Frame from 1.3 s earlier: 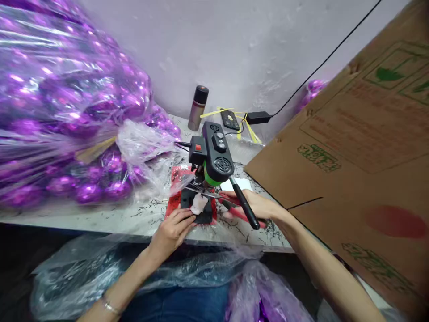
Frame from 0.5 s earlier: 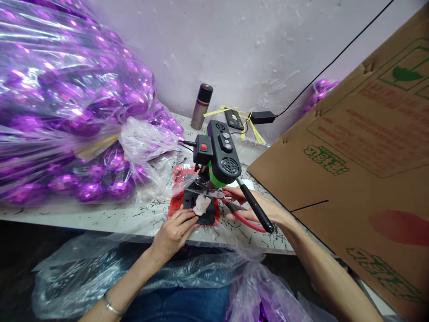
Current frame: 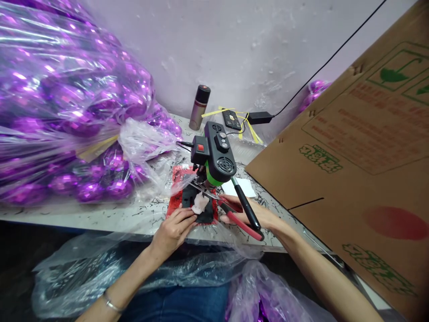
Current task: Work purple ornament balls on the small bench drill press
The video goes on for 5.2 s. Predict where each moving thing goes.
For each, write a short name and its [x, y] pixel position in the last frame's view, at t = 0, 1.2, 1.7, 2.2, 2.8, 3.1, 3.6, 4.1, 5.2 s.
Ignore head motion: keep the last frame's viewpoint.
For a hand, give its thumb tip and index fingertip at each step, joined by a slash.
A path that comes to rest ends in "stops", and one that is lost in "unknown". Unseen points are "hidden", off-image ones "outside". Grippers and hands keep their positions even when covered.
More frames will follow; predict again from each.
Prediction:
right hand: [220, 221]/[216, 215] [219, 220]/[218, 194] [225, 216]/[222, 212] unknown

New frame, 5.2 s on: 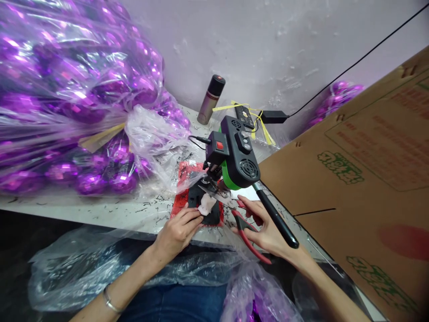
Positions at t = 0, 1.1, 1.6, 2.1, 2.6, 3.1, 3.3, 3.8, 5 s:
red-and-black scissors: [238, 216] [231, 215] [237, 220] [248, 223] [236, 216] stops
right hand: [240, 226]/[236, 198] [237, 222]/[230, 198] [237, 226]/[233, 203] [247, 231]/[244, 207] [242, 222]/[236, 202] [242, 223]/[236, 201] [243, 224]/[236, 201] [243, 224]/[235, 201] [241, 223]/[234, 196]

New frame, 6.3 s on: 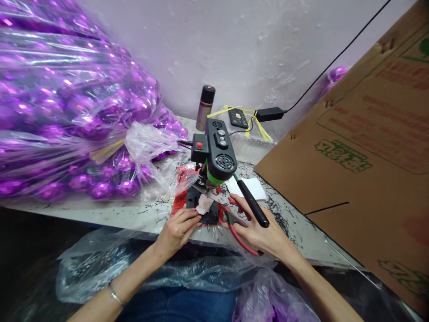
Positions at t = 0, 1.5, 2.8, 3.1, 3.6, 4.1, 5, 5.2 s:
red-and-black scissors: [228, 212] [280, 239] [290, 225] stops
left hand: [198, 223]/[203, 219] [200, 212]/[202, 210] [204, 193]/[206, 192] [204, 191]/[205, 192] [204, 189]/[206, 190] stops
right hand: [231, 220]/[228, 197] [274, 240]/[280, 225] [217, 216]/[215, 201] [212, 215]/[211, 201] stops

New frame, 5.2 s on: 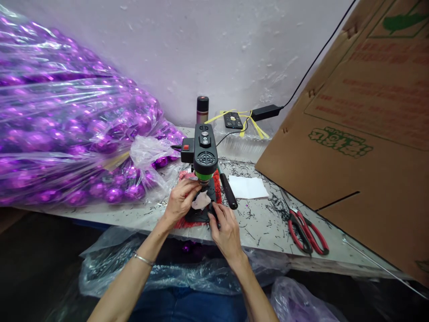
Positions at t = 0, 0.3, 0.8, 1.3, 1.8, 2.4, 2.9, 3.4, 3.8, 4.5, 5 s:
crumpled tissue wad: [201, 201] [201, 201] [212, 194] [217, 191] [211, 191] [206, 194] [209, 196] [206, 200] [205, 188] [209, 198] [201, 197]
left hand: [199, 187]/[204, 187] [198, 187]/[201, 187] [184, 202]/[189, 199] [181, 204]/[186, 203] [181, 205]/[186, 203] [180, 206]/[185, 204] [182, 206]/[186, 205] stops
right hand: [212, 214]/[210, 203] [211, 210]/[210, 199] [213, 196]/[215, 194] [215, 191]/[217, 190] [212, 194]/[214, 192] [208, 198]/[209, 196] [211, 200]/[211, 195] [209, 202]/[208, 198] [209, 192]/[205, 188] [212, 203]/[208, 196] [201, 197]/[206, 200]

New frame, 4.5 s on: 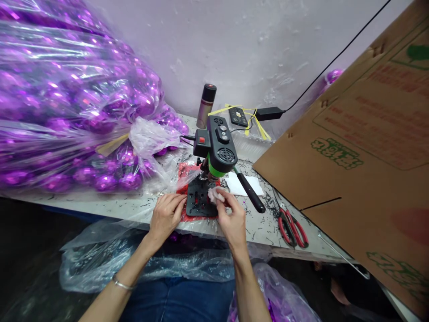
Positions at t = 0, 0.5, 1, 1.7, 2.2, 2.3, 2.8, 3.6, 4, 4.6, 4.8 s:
crumpled tissue wad: [215, 194] [206, 192] [204, 195] [214, 191] [218, 201] [216, 203] [218, 208] [186, 200] [178, 199] [173, 198] [174, 197]
folded white tissue sheet: [246, 185] [246, 185] [246, 185] [246, 185] [246, 185] [246, 185] [246, 185] [240, 184] [245, 184] [203, 203] [228, 208]
left hand: [184, 200]/[188, 198] [184, 202]/[188, 199] [184, 201]/[187, 199] [185, 202]/[188, 199] [195, 192]/[197, 186] [203, 187]/[205, 182] [208, 188]/[209, 186] [185, 195]/[187, 194] [174, 192]/[180, 194] [169, 191]/[174, 194] [170, 192]/[175, 194]
right hand: [218, 199]/[213, 191] [206, 193]/[209, 195] [205, 194]/[209, 198] [214, 193]/[215, 193] [218, 202]/[218, 201] [218, 204]/[218, 203] [219, 210]/[221, 210] [241, 192]/[243, 182] [254, 193]/[249, 188] [209, 222]/[196, 213] [234, 218]/[224, 215]

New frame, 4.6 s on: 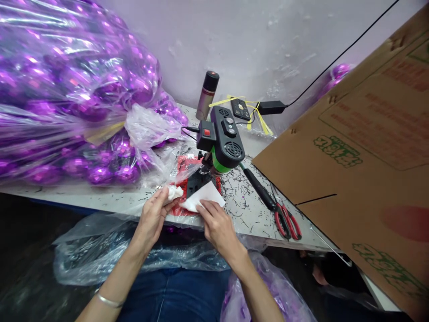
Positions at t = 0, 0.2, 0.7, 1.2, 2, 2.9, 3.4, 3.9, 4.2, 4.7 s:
crumpled tissue wad: [174, 192] [174, 192] [174, 192] [189, 207] hidden hidden hidden hidden hidden hidden
folded white tissue sheet: [204, 198] [229, 203] [219, 205] [195, 208] [257, 168] [267, 176] stops
left hand: [170, 186]/[174, 188] [171, 186]/[175, 188] [170, 186]/[176, 186] [188, 198]/[186, 188] [188, 202]/[188, 196] [184, 207]/[190, 197] [193, 154]/[203, 129] [204, 143]/[208, 131] [204, 143]/[206, 134] [205, 142]/[208, 136]
right hand: [209, 216]/[196, 207] [235, 213]/[225, 209] [221, 215]/[208, 212] [193, 214]/[189, 198] [254, 164]/[258, 161] [260, 183]/[254, 175] [266, 188]/[261, 178] [290, 218]/[285, 211] [258, 201]/[274, 178] [246, 193]/[255, 169]

